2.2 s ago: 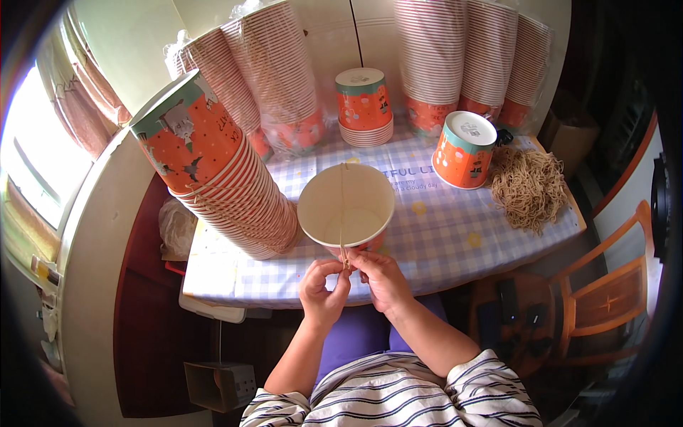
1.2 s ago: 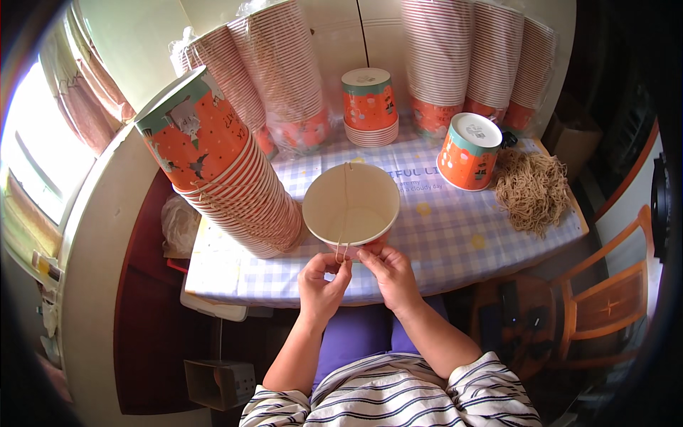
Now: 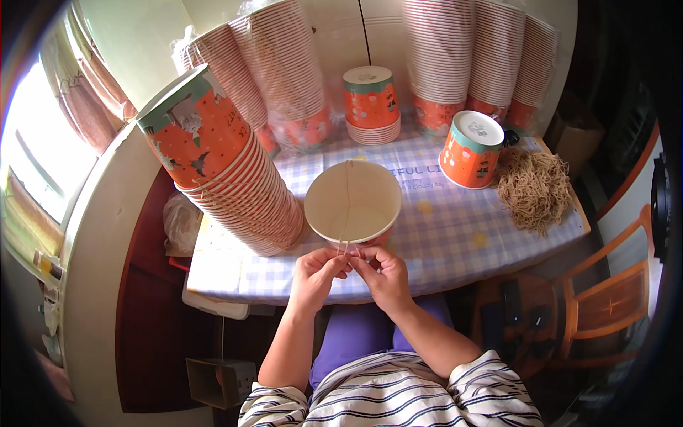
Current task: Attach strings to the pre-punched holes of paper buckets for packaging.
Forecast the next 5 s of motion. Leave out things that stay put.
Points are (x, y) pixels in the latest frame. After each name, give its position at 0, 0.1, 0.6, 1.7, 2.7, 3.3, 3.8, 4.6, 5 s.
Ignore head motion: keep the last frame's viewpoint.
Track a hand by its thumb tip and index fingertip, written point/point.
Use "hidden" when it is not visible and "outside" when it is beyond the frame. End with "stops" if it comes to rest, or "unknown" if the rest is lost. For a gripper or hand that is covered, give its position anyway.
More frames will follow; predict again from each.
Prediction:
piece of twine: (344, 230) (344, 230) (342, 229) (340, 229) (340, 233) (338, 236) (311, 238) (317, 243) (317, 243)
left hand: (341, 255)/(349, 257) (338, 253)/(348, 256) (346, 252)/(350, 253) (337, 249)/(347, 255) (341, 262)/(344, 265) (341, 273)/(343, 268) (319, 267)/(319, 263) (349, 267)/(349, 261) (350, 270)/(350, 265)
right hand: (352, 259)/(353, 254) (353, 258)/(355, 253) (357, 255)/(356, 252) (361, 249)/(363, 251) (349, 264)/(344, 255) (356, 253)/(352, 254) (365, 242)/(360, 247) (357, 258)/(353, 257) (354, 256)/(353, 253)

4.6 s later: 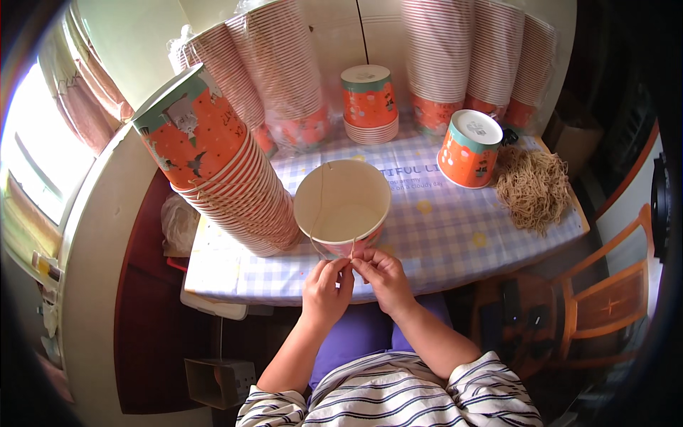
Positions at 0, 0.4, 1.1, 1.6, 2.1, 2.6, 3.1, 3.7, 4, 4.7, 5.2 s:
piece of twine: (315, 243) (315, 243) (321, 241) (322, 240) (366, 207) (402, 180) (382, 247) hidden hidden hidden hidden
left hand: (348, 268)/(347, 261) (348, 271)/(348, 265) (352, 276)/(354, 272) (348, 276)/(350, 265) (308, 251)/(308, 230) (344, 244)/(352, 229) (345, 241)/(356, 227) (355, 239)/(353, 232) (354, 241)/(352, 232) (357, 242)/(367, 219) (353, 240)/(364, 218)
right hand: (355, 259)/(351, 257) (353, 257)/(351, 254) (356, 241)/(354, 244) (365, 240)/(366, 244) (338, 215)/(330, 216) (422, 205)/(421, 200) (391, 254)/(391, 240) (358, 247)/(364, 243) (361, 246)/(359, 246) (359, 244)/(359, 241) (358, 243)/(359, 240)

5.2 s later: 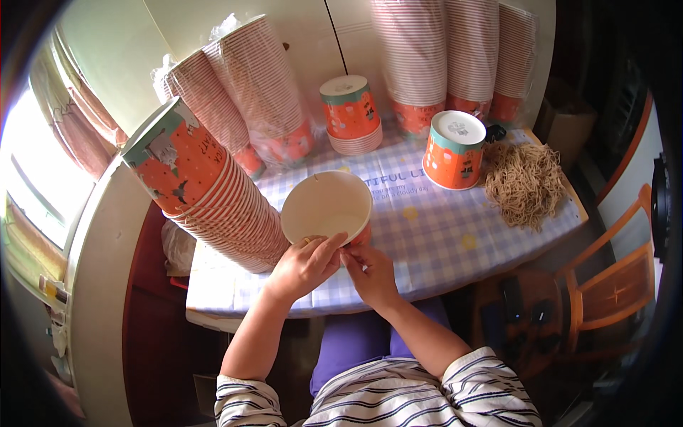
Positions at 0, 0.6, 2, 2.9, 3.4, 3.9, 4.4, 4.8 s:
orange paper bucket with green band: (327, 212) (327, 213) (340, 207) (339, 202) stops
left hand: (337, 252)/(343, 232) (337, 254)/(339, 231) (338, 244)/(352, 230) (365, 230)/(366, 218) (368, 229)/(368, 221) (372, 223)/(379, 202) (353, 221)/(351, 202) (292, 223)/(294, 209)
right hand: (343, 255)/(345, 252) (339, 273)/(339, 263) (373, 222)/(371, 219) (375, 226)/(369, 228) (372, 227)/(371, 227) (371, 228)/(369, 229) (380, 228)/(383, 221) (350, 244)/(343, 231)

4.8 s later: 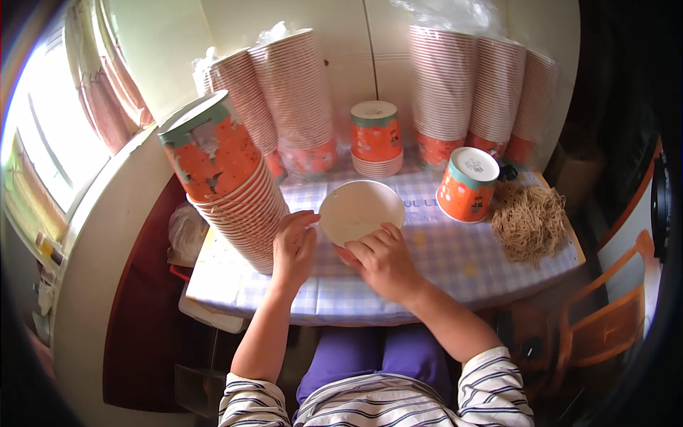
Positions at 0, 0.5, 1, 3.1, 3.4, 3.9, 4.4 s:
orange paper bucket with green band: (362, 220) (381, 224) (364, 217) (361, 216) (362, 216) stops
left hand: (309, 231)/(313, 219) (346, 246)/(357, 235) (364, 252)/(369, 245) (363, 255)/(370, 238) (366, 254)/(373, 240) (363, 253)/(370, 239) (373, 246)/(376, 237)
right hand: (362, 258)/(358, 245) (438, 215)/(431, 204) (377, 257)/(381, 254) (368, 255)/(368, 253) (368, 256)/(370, 256) (367, 257)/(370, 255) (412, 244)/(416, 239)

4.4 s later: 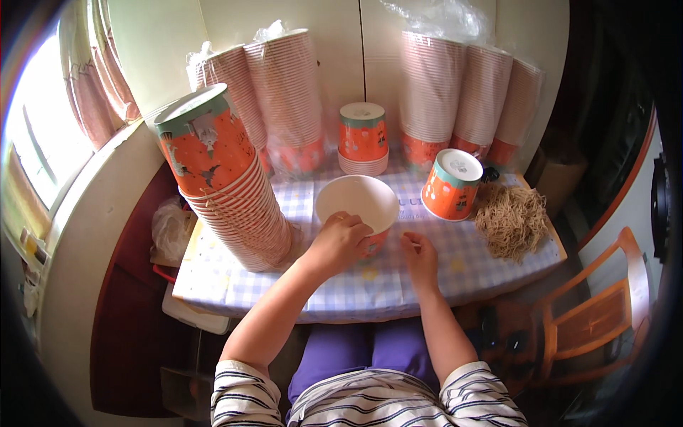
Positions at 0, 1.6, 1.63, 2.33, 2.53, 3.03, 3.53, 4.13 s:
orange paper bucket with green band: (357, 213) (200, 135) (201, 135) (201, 136) (202, 137) stops
left hand: (365, 241)/(368, 232) (357, 269)/(356, 258) (357, 269)/(357, 258) (357, 271)/(356, 259) (357, 270)/(356, 260) (356, 271)/(355, 260) (358, 270)/(358, 262) (352, 275)/(352, 267)
right hand: (400, 240)/(404, 236) (241, 72)/(237, 75) (241, 73)/(236, 78) (239, 72)/(239, 77) (239, 79)/(240, 83) (236, 87)/(238, 88) (303, 125)/(286, 108) (456, 190)/(464, 176)

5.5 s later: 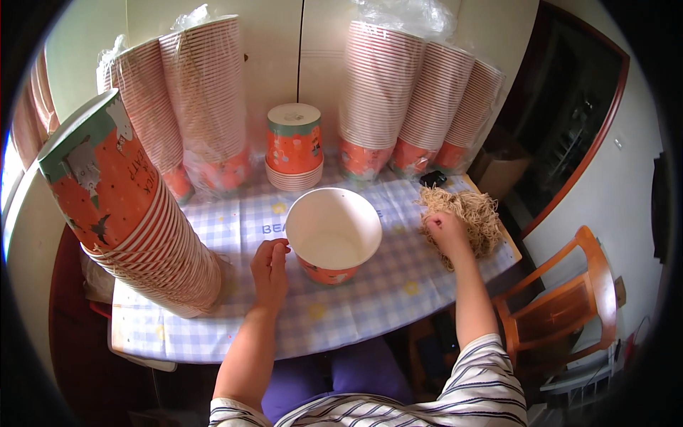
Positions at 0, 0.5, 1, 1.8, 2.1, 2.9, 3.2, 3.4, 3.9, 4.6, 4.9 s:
piece of twine: hidden hidden (425, 214) (458, 159) (453, 156) (360, 238) (356, 243) (357, 230) (334, 223) (332, 215) (328, 211)
left hand: (280, 244)/(289, 243) (276, 245)/(282, 246) (282, 243)/(287, 243) (282, 244)/(286, 245) (280, 245)/(285, 245) (272, 243)/(278, 242) (321, 216)/(324, 214) (330, 206)/(334, 209) (329, 215)/(334, 226) (328, 219)/(328, 221) (323, 217)/(323, 215)
right hand: (430, 222)/(430, 224) (430, 216)/(427, 216) (423, 208)/(423, 208) (465, 94)/(461, 98) (455, 76)/(446, 74) (360, 218)/(357, 213) (346, 219)/(340, 206) (353, 211)/(344, 188) (339, 223)/(331, 206) (341, 216)/(341, 209) (335, 214)/(337, 207)

